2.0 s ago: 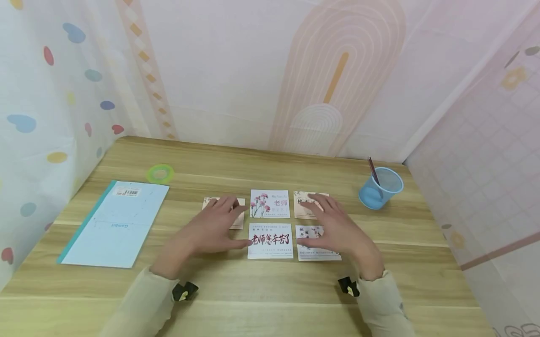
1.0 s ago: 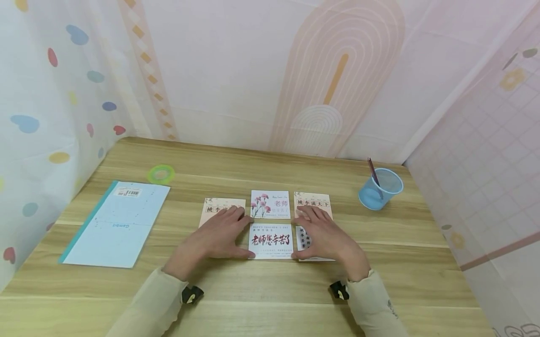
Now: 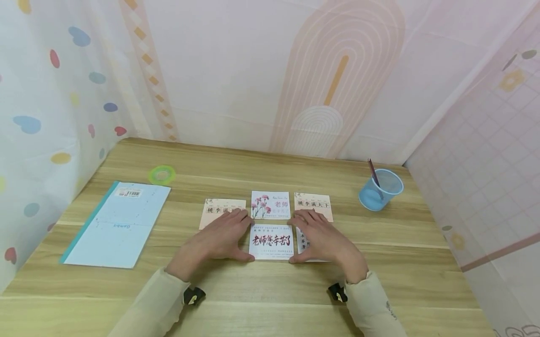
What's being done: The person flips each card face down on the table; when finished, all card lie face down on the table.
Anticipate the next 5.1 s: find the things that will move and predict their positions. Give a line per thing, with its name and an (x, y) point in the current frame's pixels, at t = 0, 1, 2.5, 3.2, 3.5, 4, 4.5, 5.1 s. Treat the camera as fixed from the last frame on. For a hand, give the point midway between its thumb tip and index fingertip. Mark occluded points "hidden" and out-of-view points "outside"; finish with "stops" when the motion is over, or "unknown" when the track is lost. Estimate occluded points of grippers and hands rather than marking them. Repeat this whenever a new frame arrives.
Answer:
white card with red calligraphy: (272, 242) (272, 243) (269, 232) (273, 227) (274, 229) (272, 236) (269, 242) (269, 244)
left hand: (242, 241) (244, 243) (270, 233) (262, 226) (261, 224) (245, 233) (241, 240) (240, 243)

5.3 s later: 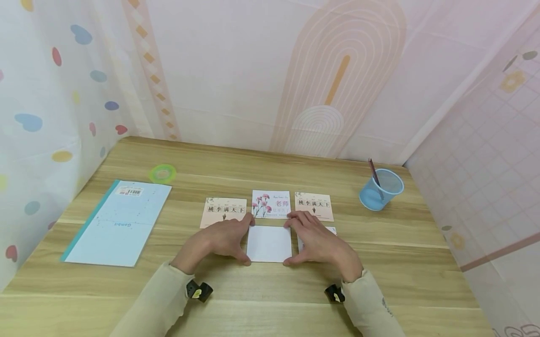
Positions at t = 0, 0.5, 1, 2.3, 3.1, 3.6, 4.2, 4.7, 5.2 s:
white plum blossom card: (319, 244) (319, 244) (319, 244) (319, 243) (320, 243) (321, 243) (322, 241) (324, 237) (322, 224)
left hand: (241, 242) (244, 240) (283, 237) (285, 244) (288, 245) (290, 243) (292, 241) (309, 237) (308, 225)
right hand: (273, 243) (281, 236) (321, 232) (317, 240) (318, 241) (319, 241) (321, 241) (318, 236) (314, 232)

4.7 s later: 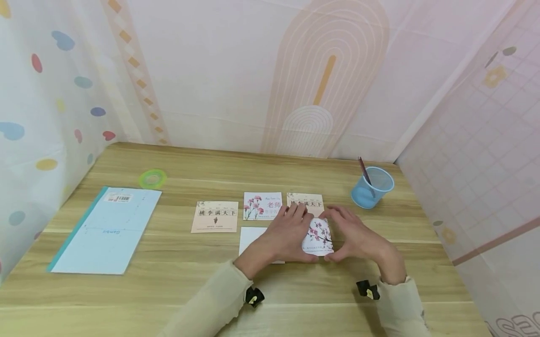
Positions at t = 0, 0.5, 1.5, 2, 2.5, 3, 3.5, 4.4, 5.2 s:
white plum blossom card: (316, 237) (314, 224) (313, 227) (313, 238) (313, 244) stops
left hand: (301, 237) (300, 226) (293, 225) (286, 238) (285, 245) (285, 245) (286, 244) (281, 205) (281, 207)
right hand: (310, 236) (307, 232) (310, 231) (315, 236) (313, 243) (313, 243) (313, 243) (312, 231) (309, 217)

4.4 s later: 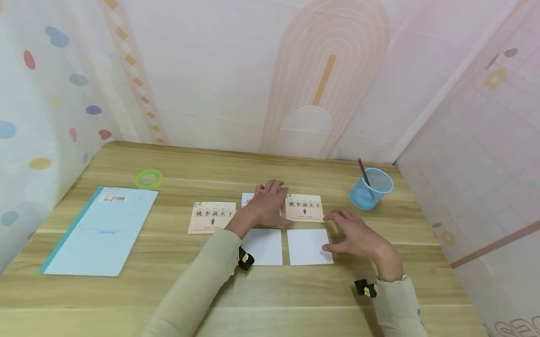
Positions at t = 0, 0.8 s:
right hand: (310, 233) (307, 218)

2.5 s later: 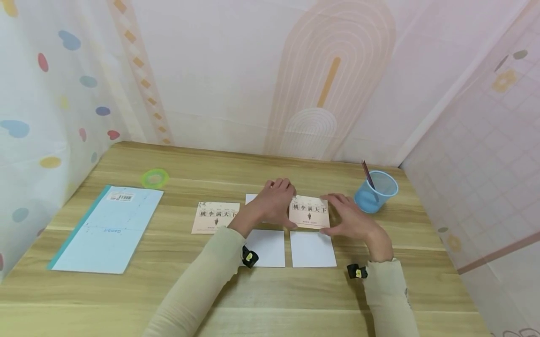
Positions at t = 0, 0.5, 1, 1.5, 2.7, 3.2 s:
beige card with Chinese lettering: (309, 212) (311, 211) (311, 209) (316, 202) (312, 206) (308, 214)
left hand: (284, 210) (294, 210) (295, 210) (302, 205) (296, 204) (283, 211)
right hand: (308, 213) (307, 213) (308, 211) (296, 215) (304, 213) (306, 216)

